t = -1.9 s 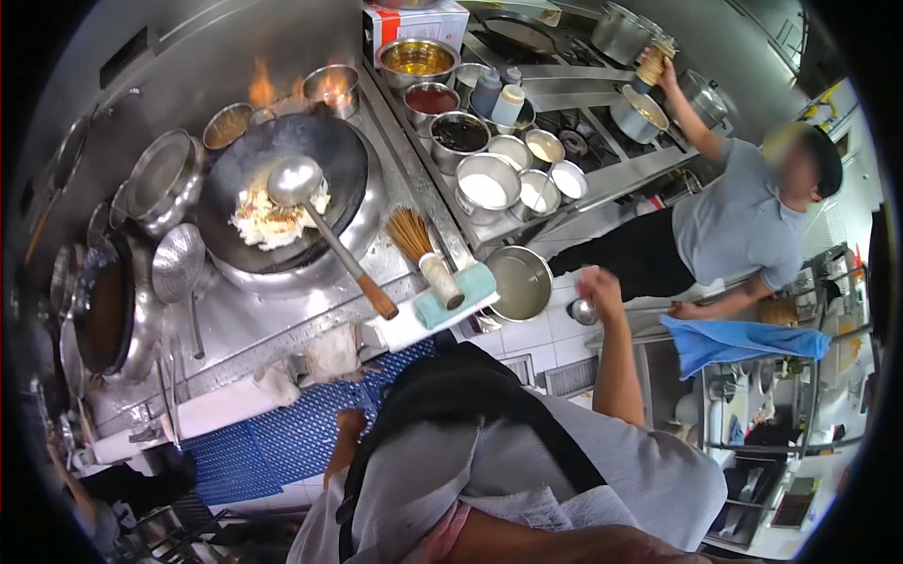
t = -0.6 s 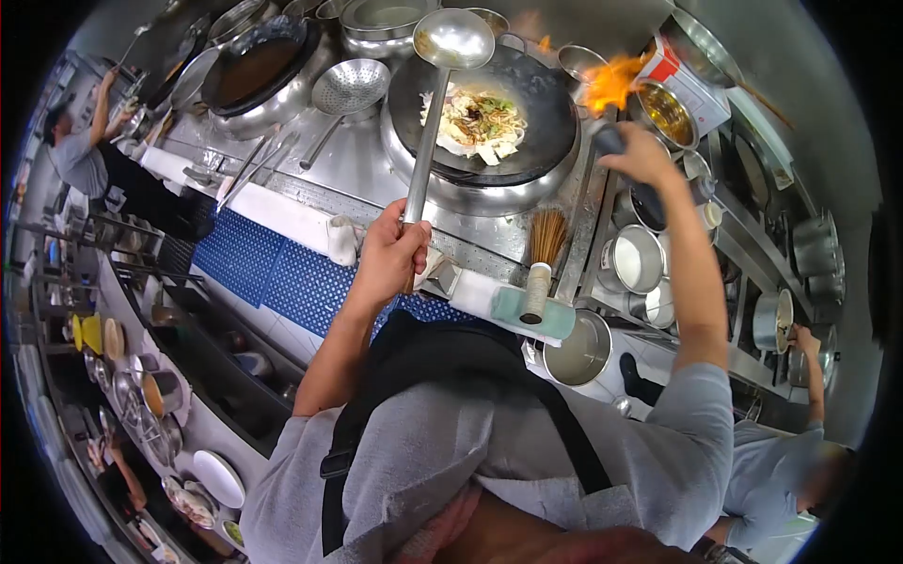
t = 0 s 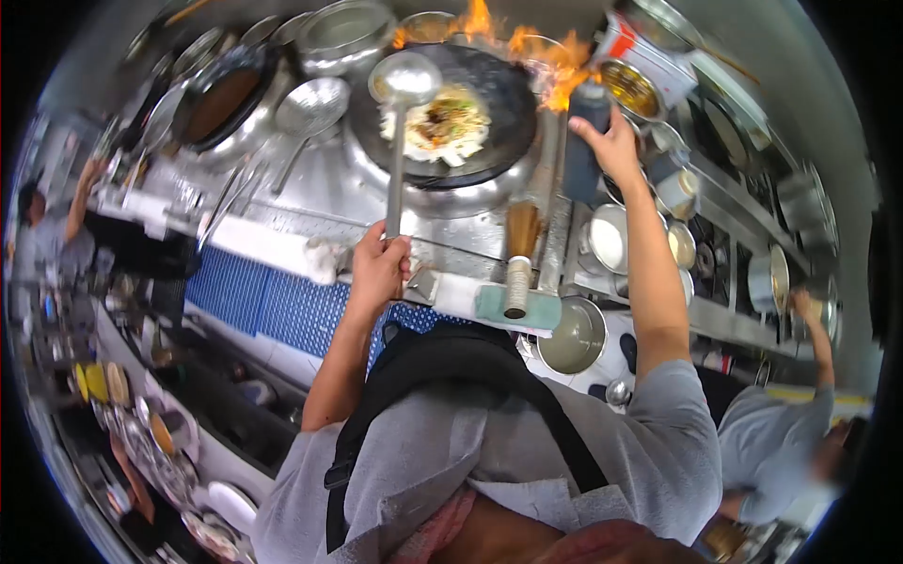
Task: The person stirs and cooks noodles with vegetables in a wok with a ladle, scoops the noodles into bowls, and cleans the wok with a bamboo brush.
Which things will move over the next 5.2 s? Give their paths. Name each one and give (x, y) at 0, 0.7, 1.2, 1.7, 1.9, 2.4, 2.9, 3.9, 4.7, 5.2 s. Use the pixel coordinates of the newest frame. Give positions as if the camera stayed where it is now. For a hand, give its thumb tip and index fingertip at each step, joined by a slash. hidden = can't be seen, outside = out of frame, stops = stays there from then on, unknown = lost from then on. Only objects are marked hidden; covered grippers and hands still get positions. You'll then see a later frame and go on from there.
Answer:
long metal ladle with wooden handle: (398, 158) (413, 184) (410, 151) (486, 126) (476, 178) (492, 152) (476, 160) (503, 155) (484, 156) (488, 149)
black wok: (442, 113) (442, 113) (442, 113) (442, 113) (441, 114) (441, 115) (437, 124) (426, 145) (440, 116) (431, 119)
dark sauce squeeze bottle: (586, 141) (708, 168) (693, 171) (693, 171) (693, 171) (693, 171) hidden hidden hidden hidden
left hand: (407, 237)/(404, 226) (468, 245)/(465, 240) (463, 230)/(456, 220) (425, 193)/(430, 177) (413, 181)/(410, 177) (433, 190)/(424, 193) (432, 209)/(422, 210) (419, 263)/(411, 263) (432, 183)/(425, 180) (432, 195)/(423, 194)
right hand: (572, 121)/(588, 103) (698, 162)/(713, 157) (745, 179)/(741, 160) (467, 239)/(489, 209) (477, 282)/(485, 256) (515, 245)/(513, 215) (504, 257)/(498, 214) (516, 265)/(519, 227) (503, 233)/(501, 206) (498, 239)/(503, 208)

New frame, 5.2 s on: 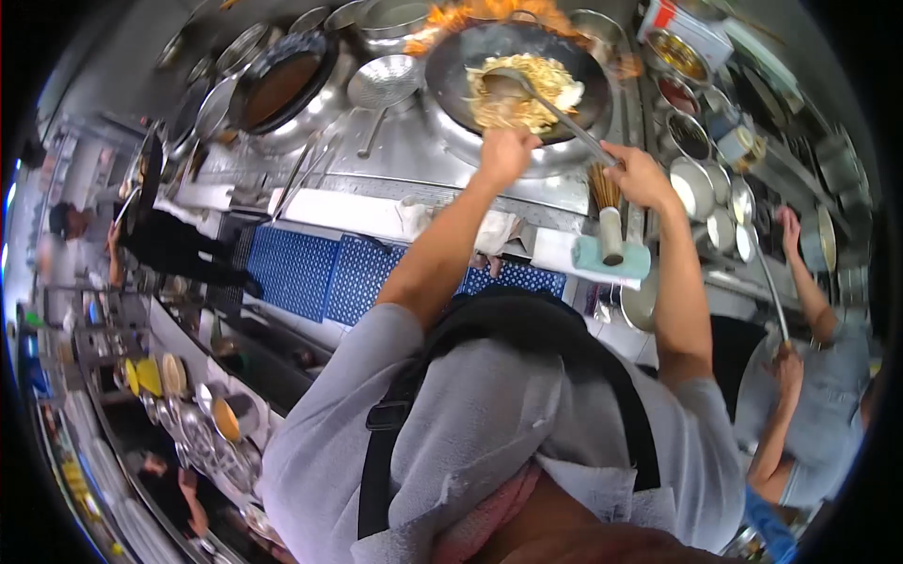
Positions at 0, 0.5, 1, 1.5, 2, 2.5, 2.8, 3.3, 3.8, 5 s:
long metal ladle with wooden handle: (560, 116) (554, 120) (564, 111) (596, 104) (563, 96) (570, 109) (547, 124) (553, 117) (536, 94) (598, 140)
left hand: (539, 141)/(529, 142) (540, 167)/(531, 173) (535, 176)/(529, 174) (531, 136)/(525, 136) (546, 209)/(551, 198) (479, 235)/(482, 229) (481, 234)/(485, 227) (472, 242)/(475, 236) (513, 232)/(514, 226) (537, 132)/(531, 132)
right hand: (609, 175)/(607, 149) (614, 187)/(606, 155) (623, 183)/(618, 153) (628, 172)/(630, 149) (561, 134)/(570, 124) (574, 158)/(583, 146) (583, 138)/(575, 146) (577, 146)/(572, 137) (546, 131)/(548, 111) (673, 213)/(662, 180)

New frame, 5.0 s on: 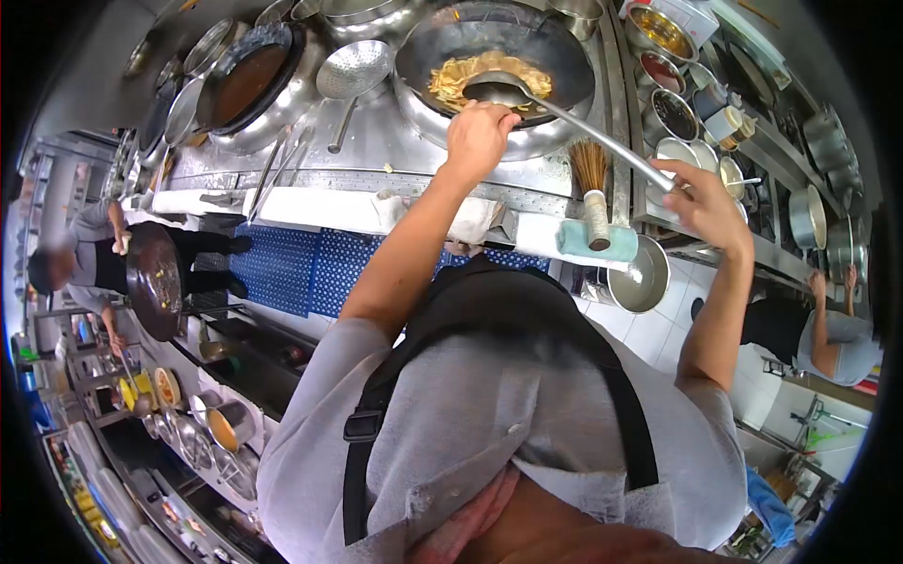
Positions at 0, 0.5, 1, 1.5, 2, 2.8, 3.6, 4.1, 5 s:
long metal ladle with wooden handle: (581, 127) (551, 73) (528, 99) (549, 122) (564, 123) (550, 91) (519, 113) (530, 131) (538, 99)
left hand: (515, 119)/(509, 118) (501, 123)/(496, 122) (501, 119)/(498, 120) (507, 121)/(503, 119) (512, 137)/(511, 131) (507, 121)/(502, 119) (450, 270)/(450, 267) (442, 243)/(443, 240) (504, 121)/(500, 127)
right hand: (664, 204)/(652, 168) (592, 156)/(595, 125) (572, 152)/(569, 125) (609, 188)/(601, 158) (635, 194)/(624, 164) (563, 148)/(573, 127) (589, 180)/(577, 150) (593, 198)/(585, 172) (570, 156)/(570, 138)

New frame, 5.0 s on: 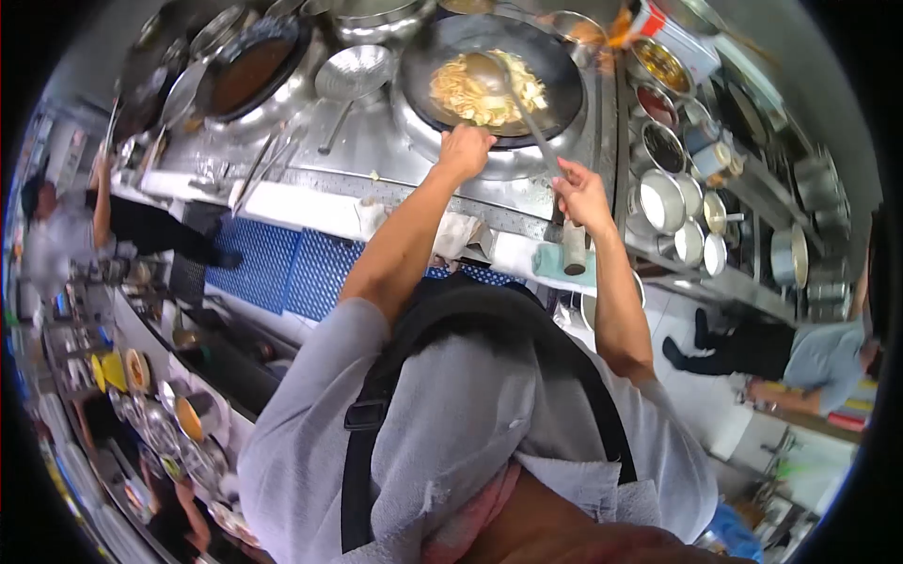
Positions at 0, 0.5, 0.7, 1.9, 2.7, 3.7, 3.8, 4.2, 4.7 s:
black wok: (490, 79) (470, 81) (470, 81) hidden hidden hidden hidden hidden hidden
small pale food scrap: (374, 175) (374, 175) (371, 195) (355, 392) outside (539, 518) (555, 526) hidden hidden
long blue towel: (734, 533) (734, 533) (734, 533) (734, 533) (734, 533) (725, 533) (721, 537) (728, 543) outside
left hand: (493, 140)/(488, 146) (392, 287)/(393, 284) (353, 345)/(351, 343) (461, 463)/(453, 459) (538, 520)/(534, 515) (687, 524)/(698, 515) (681, 521)/(685, 518) (696, 518)/(697, 512) (661, 552)/(660, 555)
right hand: (554, 181)/(556, 162) (428, 169)/(429, 161) (380, 176)/(379, 162) (351, 384)/(346, 382) outside (542, 515)/(537, 515) (556, 523)/(552, 525) (612, 543)/(609, 544) outside

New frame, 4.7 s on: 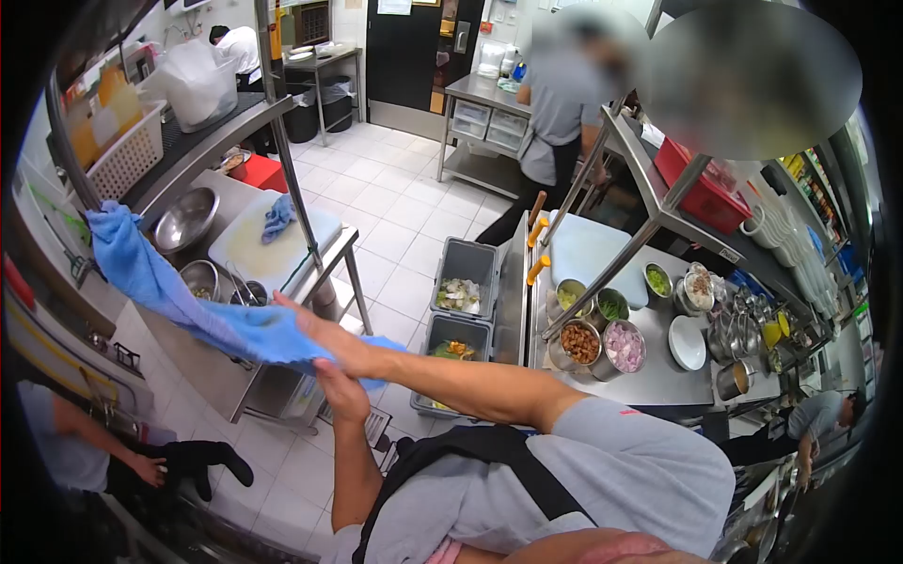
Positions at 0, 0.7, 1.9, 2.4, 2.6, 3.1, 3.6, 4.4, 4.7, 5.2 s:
long blue towel: (226, 319) (241, 328) (259, 343) (265, 316) (258, 331) (275, 315) (224, 312) (320, 333) (239, 334) (190, 347)
left hand: (325, 365)/(308, 338) (350, 346)/(308, 324) (357, 391)/(358, 367) (322, 393)/(338, 345) (316, 368)/(319, 331) (368, 369)/(365, 333) (274, 371)/(304, 338) (428, 369)/(395, 353) (343, 385)/(310, 382) (483, 439)/(474, 432)
right hand: (300, 318)/(276, 302) (312, 358)/(297, 336) (339, 377)/(317, 351) (332, 346)/(316, 308) (336, 384)/(319, 337) (338, 338)/(328, 314) (337, 425)/(326, 382) (450, 411)/(432, 388) (526, 444)/(521, 441) (622, 433)/(619, 423)

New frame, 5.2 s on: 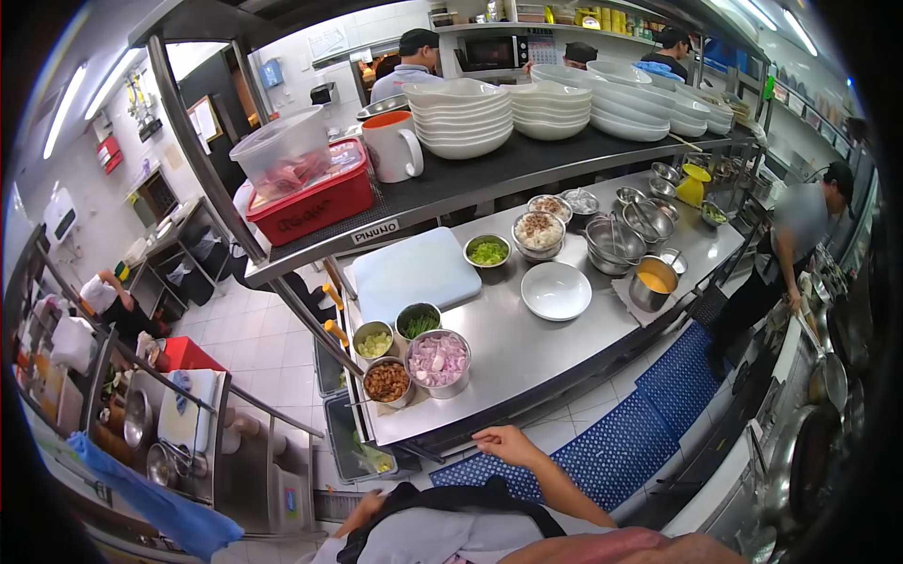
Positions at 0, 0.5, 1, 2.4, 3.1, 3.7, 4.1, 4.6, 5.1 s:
left hand: (389, 491)/(386, 486) (518, 439)/(528, 423) (512, 487)/(527, 480) (564, 455)/(576, 452) outside outside outside outside outside
right hand: (479, 445)/(472, 436) (528, 450)/(528, 441) (522, 507)/(527, 500) unknown

